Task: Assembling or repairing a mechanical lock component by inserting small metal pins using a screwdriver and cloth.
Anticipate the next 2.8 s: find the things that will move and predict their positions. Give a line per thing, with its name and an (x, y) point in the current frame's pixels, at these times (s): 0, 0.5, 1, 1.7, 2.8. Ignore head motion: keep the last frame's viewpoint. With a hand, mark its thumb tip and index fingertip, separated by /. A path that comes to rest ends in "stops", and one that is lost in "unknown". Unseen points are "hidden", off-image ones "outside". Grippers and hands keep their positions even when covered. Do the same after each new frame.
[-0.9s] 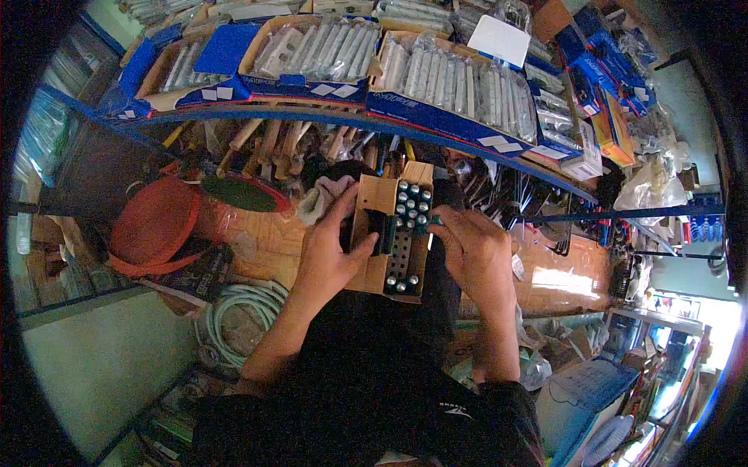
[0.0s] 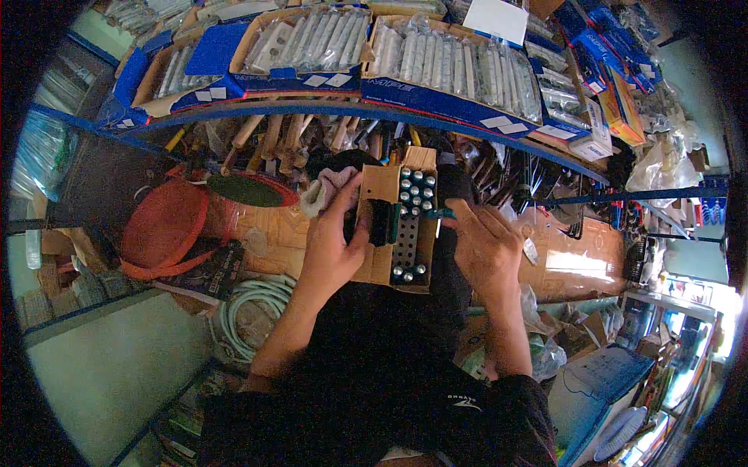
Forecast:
right hand: (458, 223)/(454, 202) (461, 224)/(453, 204) (464, 226)/(457, 205) (463, 226)/(457, 206) (437, 226)/(442, 211)

